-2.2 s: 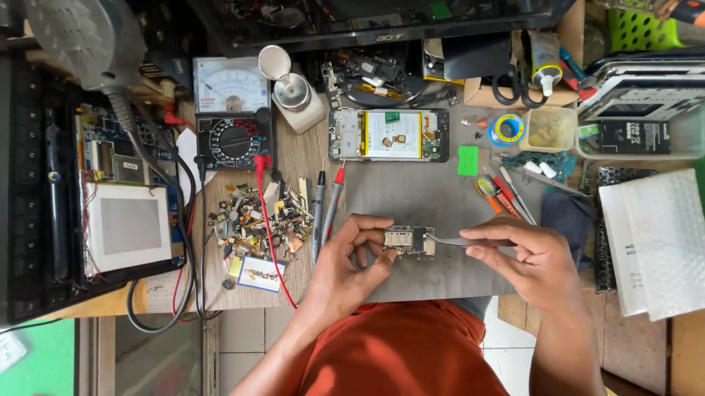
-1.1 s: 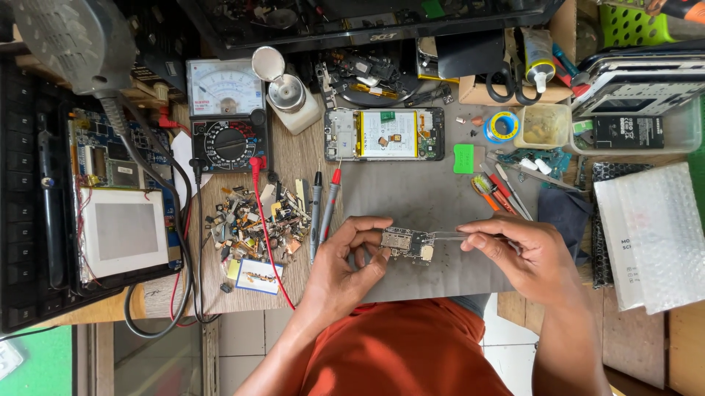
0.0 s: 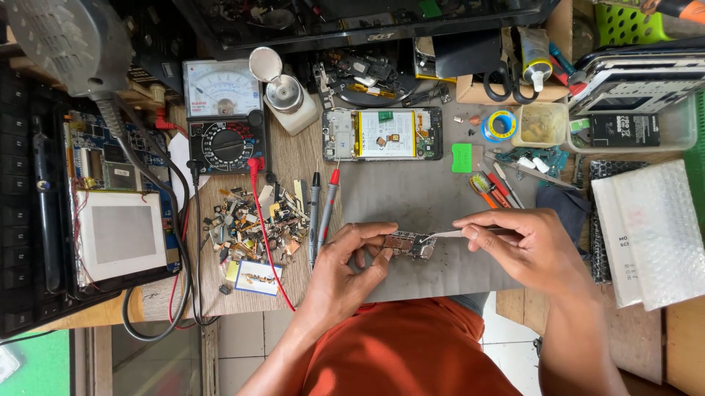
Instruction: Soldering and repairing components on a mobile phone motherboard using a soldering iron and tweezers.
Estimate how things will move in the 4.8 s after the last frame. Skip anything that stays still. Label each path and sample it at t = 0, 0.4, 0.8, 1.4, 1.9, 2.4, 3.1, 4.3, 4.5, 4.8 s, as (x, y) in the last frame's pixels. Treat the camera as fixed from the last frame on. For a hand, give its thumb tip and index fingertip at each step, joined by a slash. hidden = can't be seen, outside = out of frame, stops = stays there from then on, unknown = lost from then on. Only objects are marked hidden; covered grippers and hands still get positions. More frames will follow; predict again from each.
small phone motherboard: (409, 244) (407, 242) (406, 243) (410, 238) (409, 239) (410, 239) (409, 239) (401, 261) (400, 256) (400, 247)
metal tweezers: (465, 233) (468, 225) (549, 165) (576, 144) (576, 144) (581, 144) (507, 210) (460, 248) (467, 243) (469, 247)
left hand: (387, 255)/(396, 229) (385, 255)/(390, 226) (384, 254)/(387, 225) (391, 254)/(391, 221) (391, 253)/(392, 222) (391, 252)/(393, 221) (388, 249)/(389, 221) (378, 254)/(392, 230) (375, 252)/(389, 228) (375, 250)/(381, 224)
right hand: (469, 232)/(456, 225) (475, 228)/(463, 221) (559, 173)/(561, 159) (573, 144)/(569, 139) (569, 143)/(569, 138) (575, 142)/(571, 137) (516, 223)/(510, 203) (467, 254)/(457, 242) (471, 253)/(463, 233) (472, 255)/(465, 243)

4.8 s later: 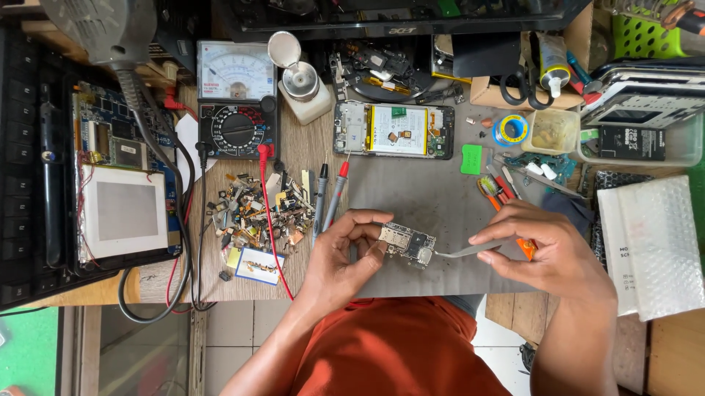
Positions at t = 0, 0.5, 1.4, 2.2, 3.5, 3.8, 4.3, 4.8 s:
small phone motherboard: (408, 243) (407, 255) (409, 257) (411, 240) (415, 234) (412, 233) (413, 231) (433, 226)
metal tweezers: (476, 247) (471, 244) (465, 245) (501, 235) (474, 235) (469, 241) (476, 245) (597, 198)
left hand: (382, 245)/(390, 220) (382, 247)/(397, 223) (386, 250)/(401, 226) (392, 248)/(392, 220) (398, 253)/(391, 221) (397, 252)/(388, 221) (399, 252)/(390, 218) (428, 253)/(412, 215)
right hand: (479, 255)/(473, 243) (474, 248)/(469, 239) (463, 248)/(453, 243) (504, 243)/(497, 233) (479, 238)/(468, 233) (469, 243)/(462, 236) (474, 248)/(470, 242) (596, 213)/(602, 183)

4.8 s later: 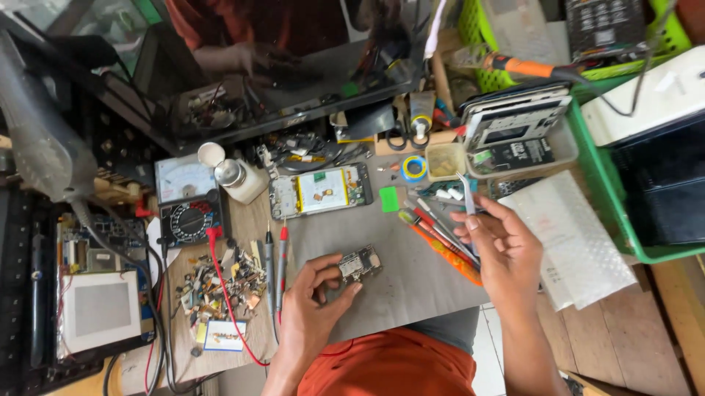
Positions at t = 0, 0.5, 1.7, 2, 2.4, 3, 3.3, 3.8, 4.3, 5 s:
metal tweezers: (470, 209) (403, 249) (338, 288) (317, 297) (315, 299) (306, 296) (317, 290) (318, 283) (330, 278) (320, 281)
orange-handled soldering iron: (509, 65) (509, 65) (509, 65) (517, 59) (538, 57) (460, 231) (475, 227) (456, 238) (457, 241) (447, 249)
left hand: (356, 288)/(340, 259) (354, 277)/(335, 242) (352, 288)/(343, 270) (320, 286)/(331, 263) (337, 282)/(335, 275) (326, 284)/(323, 280) (339, 280)/(331, 271) (336, 275)/(334, 263) (355, 273)/(343, 247) (335, 283)/(336, 262)
right hand: (471, 221)/(474, 196) (404, 258)/(406, 243) (440, 239)/(401, 235) (537, 45)/(544, 44) (549, 57)/(540, 51) (462, 240)/(450, 227) (466, 233)/(455, 218) (447, 238)/(445, 235) (450, 240)/(446, 237) (439, 253)/(430, 245)

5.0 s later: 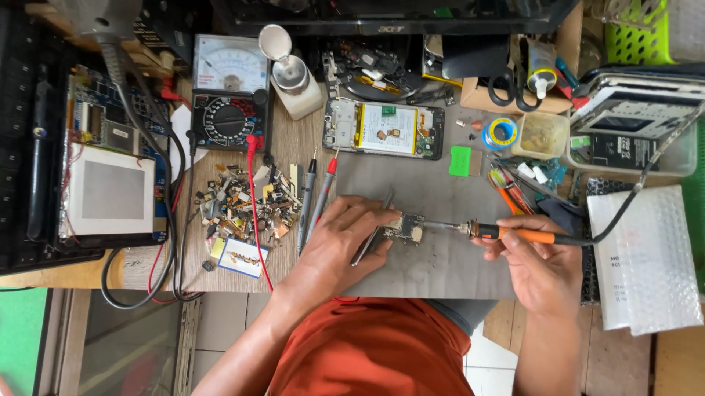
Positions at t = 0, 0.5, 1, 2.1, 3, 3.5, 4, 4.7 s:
metal tweezers: (372, 232) (369, 228) (368, 227) (366, 233) (368, 238) (369, 237) (365, 236) (348, 236)
orange-handled soldering iron: (500, 232) (495, 224) (500, 222) (494, 216) (499, 218) (500, 218) (495, 218) (480, 220)
left hand: (388, 238)/(397, 217) (388, 237)/(396, 212) (389, 239)/(392, 211) (384, 235)/(384, 217) (392, 239)/(392, 219) (393, 236)/(392, 219) (389, 235)/(390, 220) (372, 234)/(374, 218)
right hand: (510, 237)/(500, 225) (510, 234)/(496, 222) (514, 229)/(504, 222) (504, 224)/(495, 216) (502, 222)/(494, 218) (502, 221)/(491, 221) (501, 222)/(489, 217) (501, 221)/(490, 215)

